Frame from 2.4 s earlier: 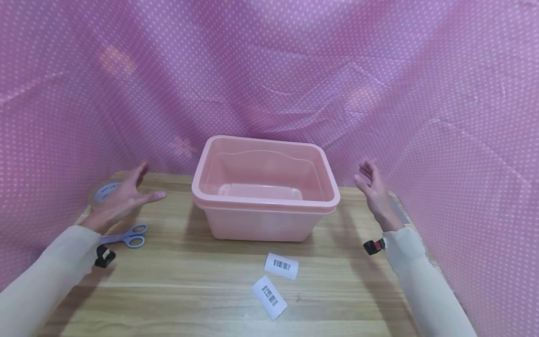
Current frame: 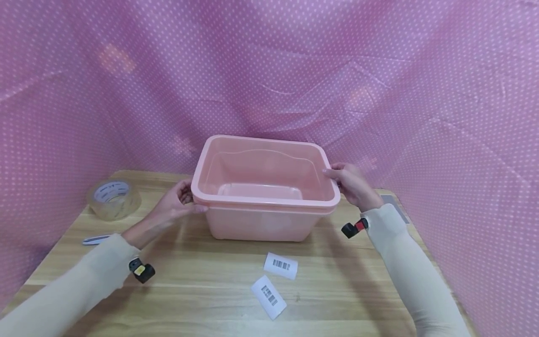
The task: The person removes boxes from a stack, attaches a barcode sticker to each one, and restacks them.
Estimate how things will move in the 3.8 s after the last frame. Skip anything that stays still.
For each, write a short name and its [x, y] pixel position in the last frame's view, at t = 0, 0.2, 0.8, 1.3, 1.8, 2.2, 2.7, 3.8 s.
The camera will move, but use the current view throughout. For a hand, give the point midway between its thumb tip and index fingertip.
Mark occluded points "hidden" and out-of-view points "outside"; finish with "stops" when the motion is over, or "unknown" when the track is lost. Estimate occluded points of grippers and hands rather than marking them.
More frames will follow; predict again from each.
pink plastic bin: [265, 176] [265, 174] [265, 172] [264, 171] [262, 168] [262, 166] [261, 164] [262, 147]
right hand: [319, 173] [319, 174] [319, 166] [317, 165] [317, 160] [317, 158] [321, 154] [330, 141]

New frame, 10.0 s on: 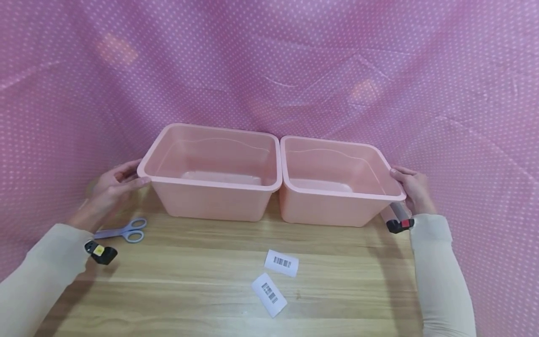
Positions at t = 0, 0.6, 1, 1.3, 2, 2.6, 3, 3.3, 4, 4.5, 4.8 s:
white barcode sticker: [281, 262] [281, 262] [281, 262] [281, 262] [281, 262] [281, 262] [278, 260] [277, 261] [279, 230] [274, 227] [269, 230]
left hand: [144, 170] [132, 164] [125, 161] [147, 175] [225, 229] [256, 244] [261, 249] [264, 248] [265, 234] [261, 228] [263, 228]
right hand: [383, 168] [391, 165] [399, 161] [383, 169] [305, 221] [276, 254] [276, 262] [277, 261] [278, 234] [270, 230] [265, 229]

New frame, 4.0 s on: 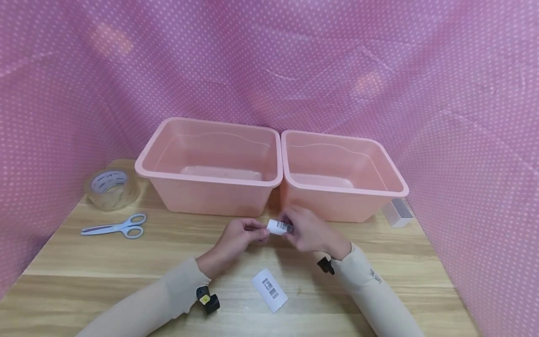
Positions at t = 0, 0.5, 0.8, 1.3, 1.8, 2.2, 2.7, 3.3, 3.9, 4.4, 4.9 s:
white barcode sticker: [280, 227] [275, 224] [270, 227] [269, 224] [270, 225] [270, 225] [271, 224] [273, 223] [275, 222] [283, 217] [289, 214]
sticker backing paper: hidden hidden hidden hidden hidden hidden hidden hidden [263, 224] [271, 225] [275, 225]
right hand: [278, 230] [271, 226] [265, 226] [266, 224] [266, 225] [265, 225] [269, 220] [274, 218] [280, 214] [288, 209] [296, 206]

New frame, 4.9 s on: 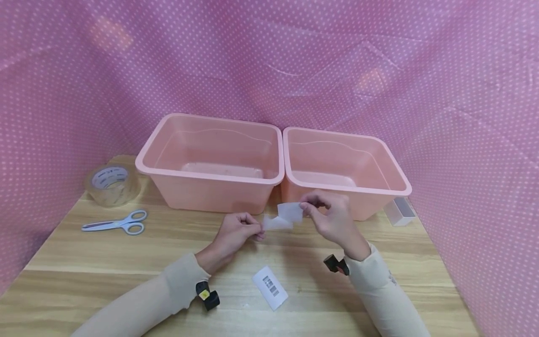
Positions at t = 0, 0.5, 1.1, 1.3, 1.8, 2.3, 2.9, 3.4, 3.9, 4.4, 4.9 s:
white barcode sticker: [291, 213] [296, 213] [286, 220] [282, 220] [274, 220] [270, 227] [268, 229] [268, 225] [255, 220] [239, 209] [225, 201]
sticker backing paper: [276, 224] [274, 240] [272, 260] [272, 257] [277, 258] stops
left hand: [259, 227] [259, 233] [258, 250] [255, 250] [259, 226] [259, 223] [257, 224] [253, 218] [238, 213] [218, 209] [206, 198]
right hand: [298, 204] [304, 203] [293, 209] [288, 210] [285, 216] [281, 223] [281, 226] [279, 223] [271, 218] [253, 212] [239, 204]

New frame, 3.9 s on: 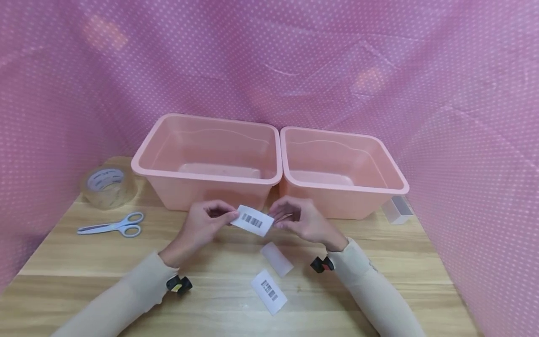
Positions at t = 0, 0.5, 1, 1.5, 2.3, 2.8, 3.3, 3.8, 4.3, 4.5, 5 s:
white barcode sticker: [253, 221] [237, 209] [222, 201] [213, 193] [212, 191] stops
left hand: [235, 213] [215, 209] [203, 198] [195, 192] [194, 191] [195, 190] [194, 190] [191, 188] [190, 189] [191, 189] [206, 193]
right hand: [269, 218] [250, 212] [236, 205] [228, 200] [231, 198] [221, 198] [219, 196] stops

